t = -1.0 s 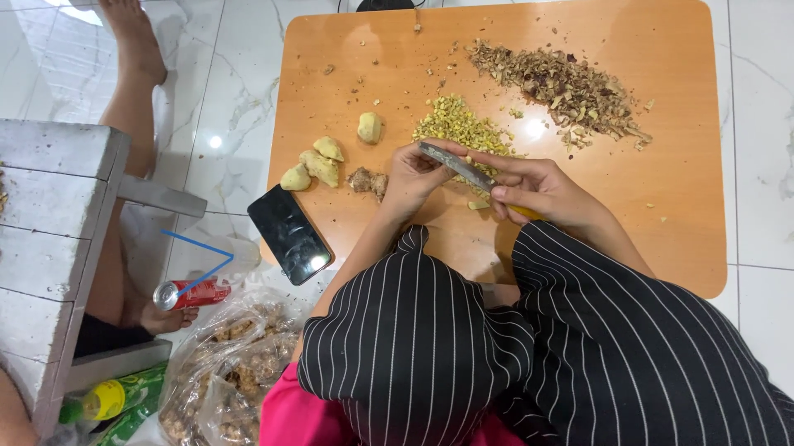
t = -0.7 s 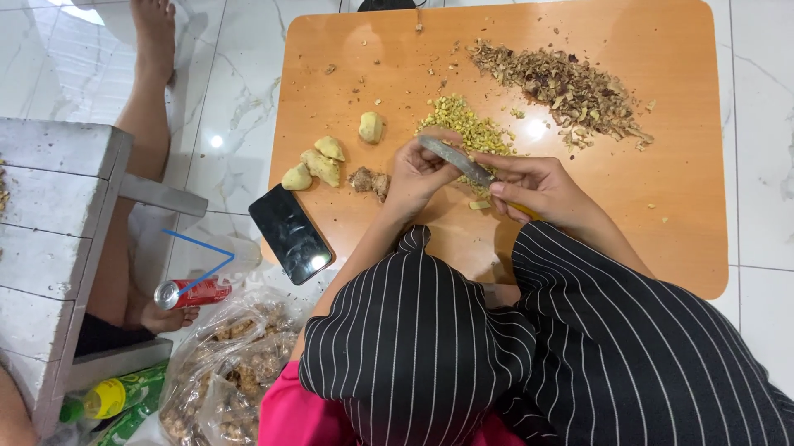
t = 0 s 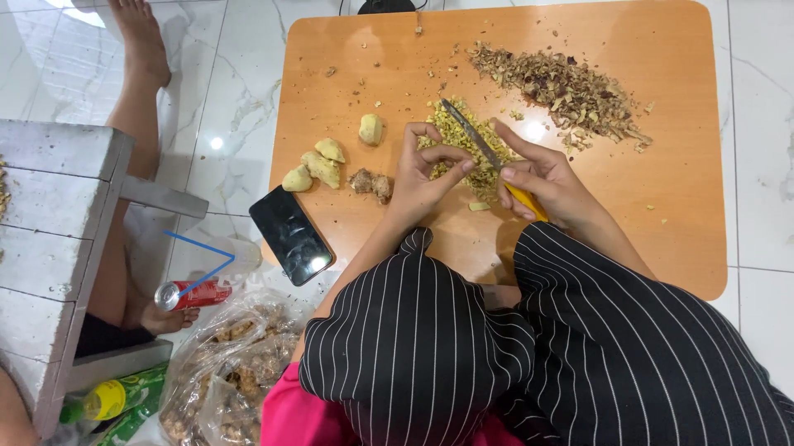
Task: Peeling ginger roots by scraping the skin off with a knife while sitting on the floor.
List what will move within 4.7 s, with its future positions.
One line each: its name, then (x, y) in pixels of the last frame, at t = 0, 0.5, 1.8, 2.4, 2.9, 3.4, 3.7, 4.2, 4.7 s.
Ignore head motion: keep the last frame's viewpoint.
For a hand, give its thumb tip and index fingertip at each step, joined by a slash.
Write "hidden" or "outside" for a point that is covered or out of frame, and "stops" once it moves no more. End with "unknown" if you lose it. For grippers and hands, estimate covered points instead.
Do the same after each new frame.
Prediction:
yellow-handled knife: (495, 162) (496, 163) (522, 145) (734, 196) (772, 203) (519, 146) (515, 151) (516, 168) (513, 169)
small peeled ginger sliver: (475, 159) (475, 157) (464, 156) (293, 146) (206, 183) (485, 105) (483, 120) (491, 131) (491, 133)
left hand: (472, 164)/(435, 134) (471, 163)/(437, 135) (468, 161)/(472, 150) (304, 153)/(288, 134) (219, 185)/(215, 188) (485, 112)/(481, 98) (484, 123)/(477, 109) (483, 139)/(482, 123) (482, 139)/(485, 123)
right hand: (505, 172)/(494, 125) (506, 174)/(486, 142) (524, 155)/(520, 112) (730, 238)/(764, 148) (754, 246)/outside (518, 124)/(509, 79) (523, 159)/(504, 105) (524, 172)/(501, 123) (521, 175)/(498, 129)

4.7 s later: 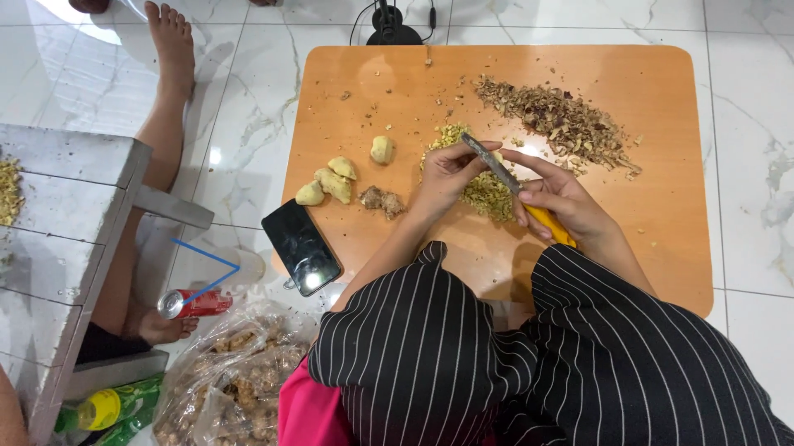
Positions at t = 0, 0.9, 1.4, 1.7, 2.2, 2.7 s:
yellow-handled knife: (516, 190) (514, 190) (511, 194) (512, 195) (532, 169) (515, 185)
small peeled ginger sliver: (496, 156) (488, 153) (487, 155) (487, 158) (488, 213) (502, 177)
left hand: (488, 161)/(491, 146) (496, 177)/(474, 142) (487, 172)/(470, 139) (486, 177)/(468, 141) (491, 210)/(487, 202) (508, 181)/(494, 175)
right hand: (524, 194)/(503, 152) (521, 196)/(516, 173) (520, 201)/(503, 165) (521, 201)/(502, 173) (537, 176)/(528, 140) (517, 194)/(503, 159)

